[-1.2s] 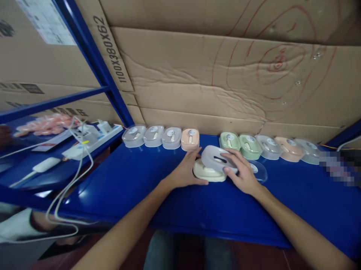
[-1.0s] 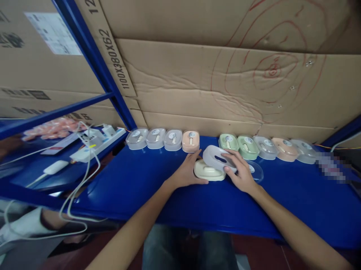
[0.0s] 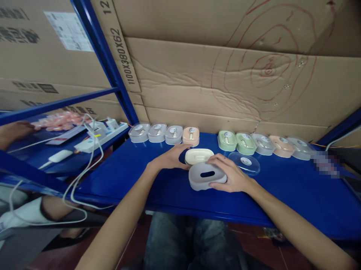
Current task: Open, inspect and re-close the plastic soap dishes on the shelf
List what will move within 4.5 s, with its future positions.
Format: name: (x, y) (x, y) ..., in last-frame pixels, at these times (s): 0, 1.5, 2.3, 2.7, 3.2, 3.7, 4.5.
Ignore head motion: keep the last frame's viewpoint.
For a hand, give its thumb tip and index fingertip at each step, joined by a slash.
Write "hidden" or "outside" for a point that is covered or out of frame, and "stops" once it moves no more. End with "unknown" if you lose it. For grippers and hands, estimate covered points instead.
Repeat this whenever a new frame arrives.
grey slotted soap dish tray: (207, 175) (206, 175) (207, 160) (206, 160) (205, 161) (206, 161) (208, 165)
cream soap dish base: (199, 156) (198, 156) (202, 169) (202, 170) (205, 170) (206, 170) (207, 173)
clear soap dish lid: (245, 163) (245, 163) (245, 163) (245, 163) (245, 163) (240, 161) (213, 159)
left hand: (192, 170)/(195, 147) (192, 168)/(194, 147) (198, 175)/(199, 145) (199, 175)/(199, 146) (199, 175)/(201, 150) (201, 174)/(201, 151) (204, 177)/(204, 149)
right hand: (209, 187)/(206, 165) (210, 187)/(206, 160) (209, 171)/(208, 159) (210, 172)/(207, 159) (209, 174)/(204, 161) (232, 167)/(233, 151) (212, 169)/(210, 151)

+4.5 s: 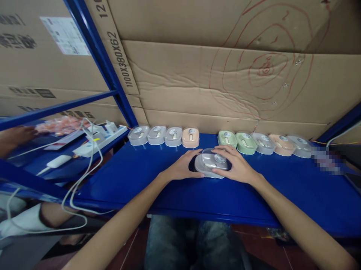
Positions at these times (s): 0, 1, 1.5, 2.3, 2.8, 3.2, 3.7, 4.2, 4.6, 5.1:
grey slotted soap dish tray: (209, 166) (208, 167) (208, 166) (207, 166) (207, 166) (209, 167) (212, 159) (213, 143) (214, 139) (211, 140)
clear soap dish lid: (214, 160) (209, 163) (210, 163) (209, 162) (209, 163) (210, 164) (211, 156) (212, 140) (214, 136) (210, 137)
left hand: (205, 178)/(205, 150) (206, 178)/(205, 151) (207, 178)/(204, 150) (208, 180)/(209, 150) (208, 180)/(208, 151) (207, 177)/(207, 148) (215, 168)/(210, 150) (217, 152)/(212, 141) (218, 146)/(212, 136) (210, 145)/(203, 133)
right hand: (213, 170)/(210, 152) (207, 172)/(205, 157) (206, 173)/(205, 158) (207, 176)/(200, 158) (208, 177)/(199, 158) (211, 175)/(209, 157) (215, 172)/(213, 153) (218, 165)/(215, 154) (216, 166)/(215, 161) (216, 167)/(214, 163)

